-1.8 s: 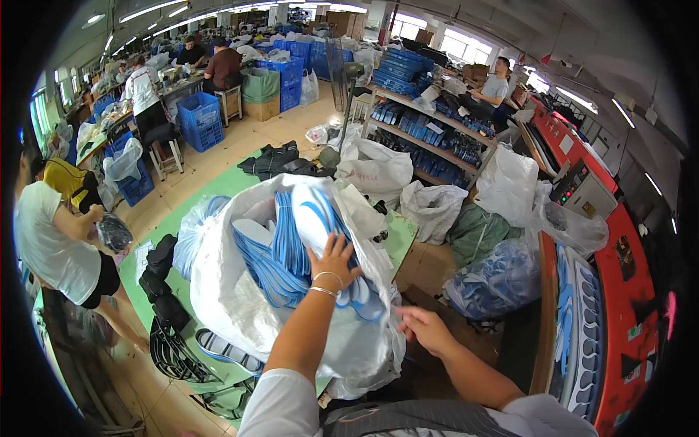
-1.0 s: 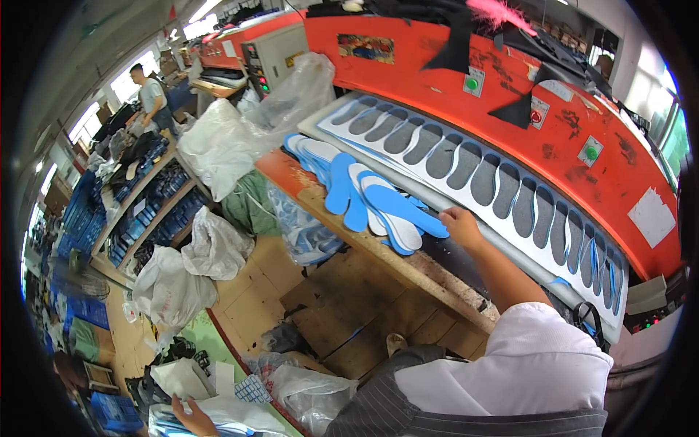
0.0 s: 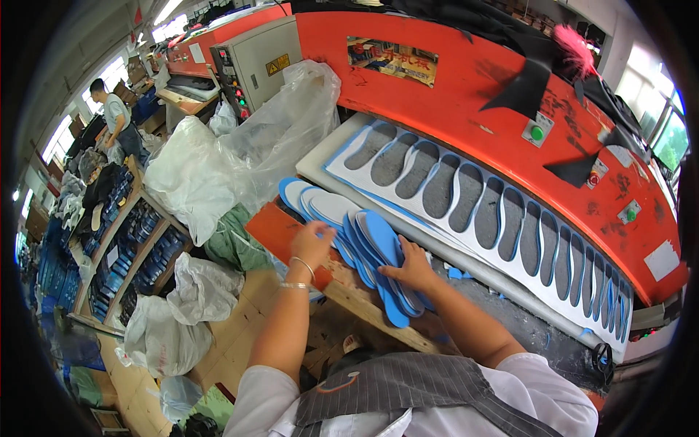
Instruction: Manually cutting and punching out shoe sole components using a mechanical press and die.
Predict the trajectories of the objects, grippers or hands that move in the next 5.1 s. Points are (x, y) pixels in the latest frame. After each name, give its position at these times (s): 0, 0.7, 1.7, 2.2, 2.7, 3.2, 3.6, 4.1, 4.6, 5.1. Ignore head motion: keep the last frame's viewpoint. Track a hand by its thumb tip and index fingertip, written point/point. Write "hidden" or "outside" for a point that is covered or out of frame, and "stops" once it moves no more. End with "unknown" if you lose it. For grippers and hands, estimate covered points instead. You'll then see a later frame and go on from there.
stack of blue and white insoles: (360, 243) (335, 204) (488, 304) outside outside outside outside outside outside outside
left hand: (335, 233)/(322, 226) (309, 185)/(319, 182) (467, 316)/(447, 283) outside outside outside outside outside outside outside
right hand: (380, 273)/(402, 237) (361, 257)/(386, 212) (448, 341)/(443, 272) (390, 419)/(361, 402) outside outside outside outside outside unknown

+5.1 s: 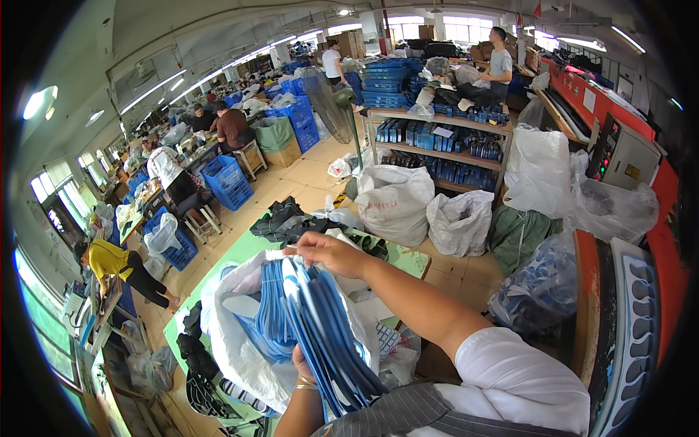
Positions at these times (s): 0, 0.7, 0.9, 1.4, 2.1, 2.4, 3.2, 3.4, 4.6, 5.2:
stack of blue and white insoles: (331, 344) (316, 360) (328, 363) (323, 370) (270, 350) (253, 348) hidden hidden hidden hidden
layered white and blue foam sheet with cutouts: (633, 328) (633, 328) (633, 328) (633, 328) (633, 328) (633, 328) (633, 328) (633, 328) (585, 421) (583, 413)
left hand: (289, 344)/(320, 328) (303, 370)/(312, 350) (315, 371)/(326, 353) (322, 379)/(311, 355) (251, 342)/(262, 338) (235, 348)/(237, 340) (351, 295)/(347, 266) (389, 322)/(381, 279) (626, 354)/(629, 344) (620, 346)/(620, 341)
right hand: (299, 251)/(298, 256) (331, 350)/(326, 346) (339, 346)/(334, 340) (339, 310)/(335, 324) (335, 400)/(323, 386) (410, 397)/(410, 386) (530, 428)/(536, 419) outside unknown

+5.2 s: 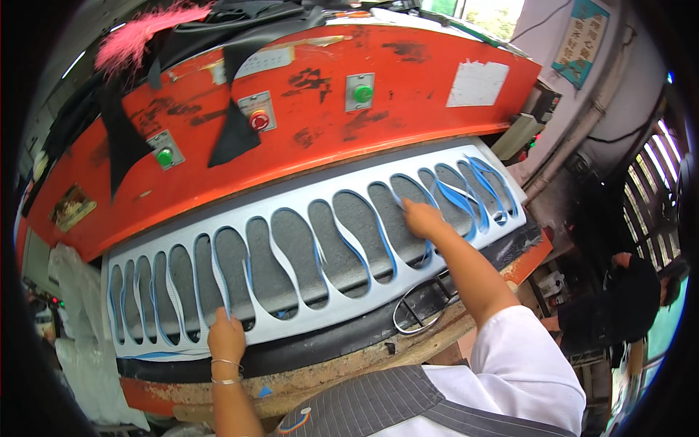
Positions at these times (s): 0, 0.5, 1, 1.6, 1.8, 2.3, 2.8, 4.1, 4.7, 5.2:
layered white and blue foam sheet with cutouts: (317, 251) (325, 287) (327, 307) (314, 305) (293, 300) (257, 300) (237, 312) (308, 255) (255, 277) (280, 268)
metal sole-shaped cutting die: (426, 304) (426, 304) (426, 304) hidden hidden hidden (424, 259) (277, 212) (262, 222) (159, 256)
left hand: (234, 317)/(227, 313) (274, 391)/(268, 384) (294, 399)/(289, 394) (315, 397)/(306, 397) (280, 391)/(275, 377) (157, 343)/(151, 341) (153, 333)/(149, 332) (151, 303)/(147, 306) (141, 304)/(135, 296) (141, 307)/(134, 296)
right hand: (410, 212)/(408, 207) (449, 267)/(447, 250) (461, 277)/(459, 258) (475, 309)/(482, 302) (479, 306)/(481, 295) (502, 334)/(503, 315) (457, 304)/(457, 277) (397, 205)/(403, 199) (251, 228)/(253, 219) (143, 289)/(145, 262)

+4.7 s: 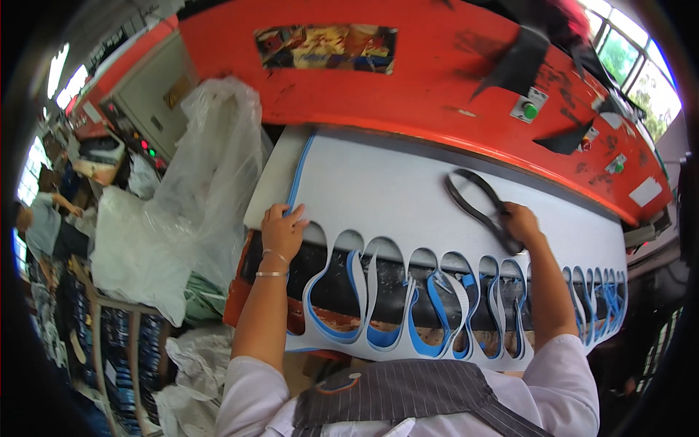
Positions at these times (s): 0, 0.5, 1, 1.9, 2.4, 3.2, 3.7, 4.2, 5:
layered white and blue foam sheet with cutouts: (431, 251) (455, 255) stops
metal sole-shaped cutting die: (483, 210) (352, 177) (342, 178) hidden hidden (318, 195) (311, 208) (302, 218) (336, 169)
left hand: (305, 222)/(302, 208) (304, 226)/(302, 209) (304, 226)/(303, 212) (553, 181)/(542, 181) (446, 258)/(427, 262) (412, 356)/(386, 351) (307, 268)/(307, 261) (303, 286)/(300, 282) (291, 223)/(291, 221)
right hand: (503, 217)/(503, 210) (326, 207)/(347, 177) (320, 224)/(336, 190) (644, 187)/(643, 198) (633, 181)/(642, 188) (348, 228)/(348, 220) (321, 269)/(317, 262) (311, 289)/(311, 283) (310, 235)/(309, 218)

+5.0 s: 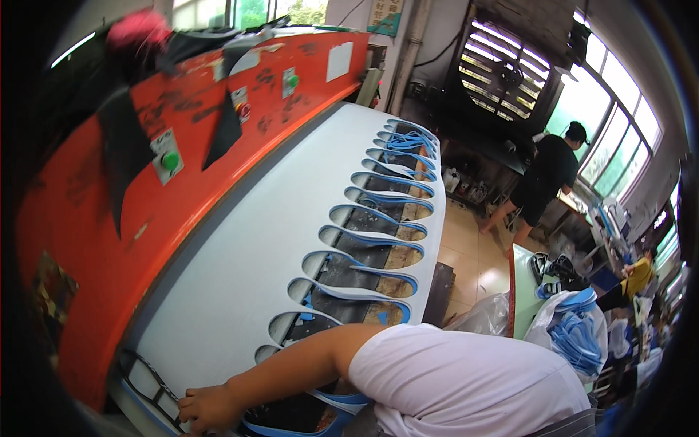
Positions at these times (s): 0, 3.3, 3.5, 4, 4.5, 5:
metal sole-shaped cutting die: (153, 390) (192, 405) stops
hammer with green and yellow handle: hidden hidden (178, 182) (101, 315) (238, 431) (256, 389)
left hand: outside (478, 398)/(475, 399) (459, 396)/(454, 396) outside outside outside
right hand: (210, 435)/(194, 429) (328, 51)/(318, 55) (267, 275)/(237, 259) (267, 401)/(227, 385) (314, 414)/(306, 403) (327, 386)/(319, 375)

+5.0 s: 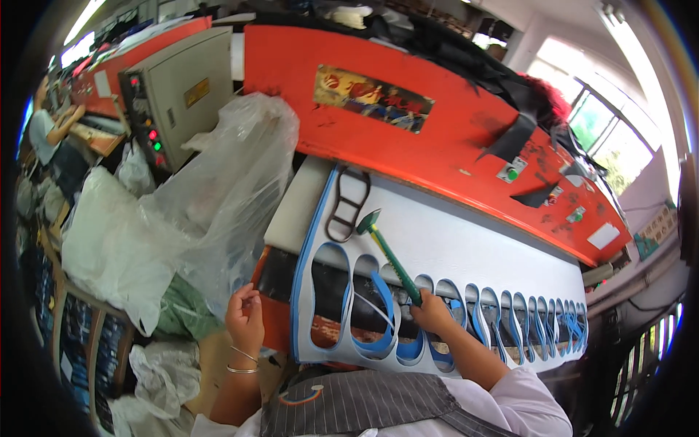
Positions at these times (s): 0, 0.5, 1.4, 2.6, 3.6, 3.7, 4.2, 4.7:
metal sole-shaped cutting die: (347, 203) (336, 188) hidden (342, 207) (455, 187) (424, 214) (422, 220) (377, 197)
hammer with green and yellow handle: (391, 259) (517, 193) hidden hidden hidden hidden hidden hidden
white and blue cut insole piece: hidden hidden hidden hidden (371, 173) (340, 177) (344, 185) (347, 178)
left hand: (257, 298)/(253, 287) (329, 231)/(324, 221) (333, 203)/(321, 198) (344, 233)/(342, 233) (352, 224)/(346, 209) (342, 205)/(334, 199) (360, 173)/(361, 162) (351, 202)/(355, 191)
right hand: (412, 309)/(417, 302) (505, 262)/(508, 238) (570, 171)/(558, 163) (344, 204)/(331, 199) (453, 167)/(451, 165) (421, 188)/(423, 189) (425, 263)/(431, 238) (370, 233)/(382, 212)

